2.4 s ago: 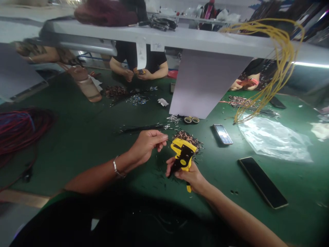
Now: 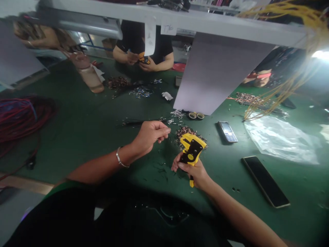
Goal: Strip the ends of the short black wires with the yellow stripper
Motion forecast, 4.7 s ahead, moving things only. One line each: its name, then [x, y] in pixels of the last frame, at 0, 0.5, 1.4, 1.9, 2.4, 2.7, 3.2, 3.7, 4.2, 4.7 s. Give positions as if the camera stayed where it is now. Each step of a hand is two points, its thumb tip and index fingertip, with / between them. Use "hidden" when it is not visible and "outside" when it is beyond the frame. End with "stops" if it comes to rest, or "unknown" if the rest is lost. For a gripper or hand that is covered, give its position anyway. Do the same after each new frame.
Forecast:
yellow and black wire stripper: [191, 156] [189, 159] [191, 160] [187, 158] [189, 160] [189, 158] [188, 159] [173, 164] [166, 174] [166, 174]
short black wire: [170, 131] [174, 136] [176, 135] [172, 136] [169, 129] [172, 132] [172, 132] [169, 127] [172, 133] [174, 135]
right hand: [180, 164]/[180, 162] [177, 168]/[176, 165] [175, 164]/[180, 166] [177, 165]/[182, 167] [177, 167]/[181, 167] [177, 165]/[179, 164] [176, 167]/[176, 164] [175, 172]/[175, 163] [175, 155]/[174, 154] [178, 146]/[174, 150]

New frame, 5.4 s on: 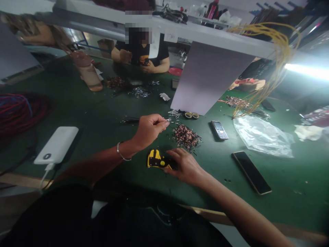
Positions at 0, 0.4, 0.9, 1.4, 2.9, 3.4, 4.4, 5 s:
yellow and black wire stripper: [163, 163] [165, 161] [184, 147] [183, 152] [185, 154] [183, 155] [180, 154] [185, 151]
short black wire: [169, 121] [169, 121] [167, 120] [168, 121] [173, 130] [173, 132] [173, 133] [171, 130]
left hand: [168, 123]/[167, 128] [169, 123]/[167, 126] [167, 120]/[165, 123] [169, 123]/[166, 126] [174, 131]/[170, 135] [175, 132]/[170, 136] [175, 133]/[170, 135] [172, 129]/[168, 132]
right hand: [167, 169]/[166, 152] [172, 168]/[168, 158] [189, 157]/[181, 147] [183, 166]/[178, 150] [175, 162]/[175, 157] [173, 162]/[175, 161] [172, 161]/[173, 159] [176, 158]/[177, 156]

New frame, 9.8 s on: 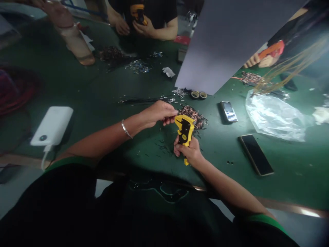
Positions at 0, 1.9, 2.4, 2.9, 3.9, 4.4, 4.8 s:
yellow and black wire stripper: [185, 137] [179, 119] [188, 120] [187, 122] [201, 128] [181, 161] [184, 159]
left hand: [180, 112]/[174, 118] [186, 149]/[187, 139] [187, 147]/[184, 137] [171, 112]/[175, 105] [167, 113]/[169, 113] [172, 117]/[175, 118] [173, 116]/[174, 117]
right hand: [175, 145]/[178, 143] [176, 129]/[177, 130] [182, 130]/[181, 127] [184, 134]/[181, 129] [194, 139]/[194, 130] [188, 165]/[182, 156] [190, 150]/[187, 146]

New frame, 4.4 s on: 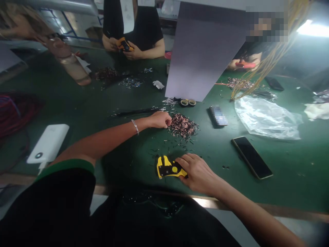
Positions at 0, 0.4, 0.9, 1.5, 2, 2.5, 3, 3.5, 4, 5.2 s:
short black wire: hidden hidden [178, 132] [178, 130] [179, 133] [179, 135] [179, 134] [179, 134] [178, 136] [170, 130]
left hand: [165, 126]/[169, 127] [165, 125]/[166, 126] [175, 133]/[177, 132] [179, 133]/[175, 131] [180, 133]/[178, 135] [179, 136]/[177, 136] [177, 136]/[177, 135] [177, 137]/[176, 135] [175, 136]/[175, 137] [169, 130]/[168, 130]
right hand: [182, 174]/[176, 164] [182, 157]/[179, 154] [178, 134]/[181, 135] [186, 128]/[186, 131] [181, 134]/[180, 136] [181, 135]/[183, 139] [183, 135]/[185, 138] [182, 135]/[183, 138] [180, 136]/[181, 139] [183, 143]/[185, 146]

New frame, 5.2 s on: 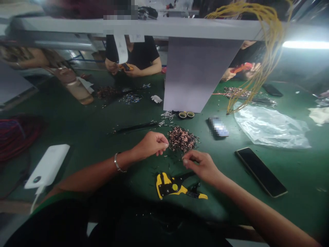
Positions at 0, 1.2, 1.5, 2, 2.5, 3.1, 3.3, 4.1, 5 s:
yellow and black wire stripper: [177, 187] [189, 145] [187, 146] [183, 148] [180, 148] stops
left hand: [167, 147]/[166, 147] [169, 142]/[167, 142] [171, 142]/[170, 143] [171, 144]/[170, 145] [172, 146]/[170, 146] [171, 147]/[170, 148] [171, 148]/[170, 149] [172, 149]/[171, 150] [173, 149]/[174, 149]
right hand: [183, 160]/[184, 163] [195, 151]/[187, 147] [194, 158]/[183, 148] [185, 163]/[178, 152] [179, 161]/[176, 150] [176, 159]/[176, 152] [175, 159]/[175, 153] stops

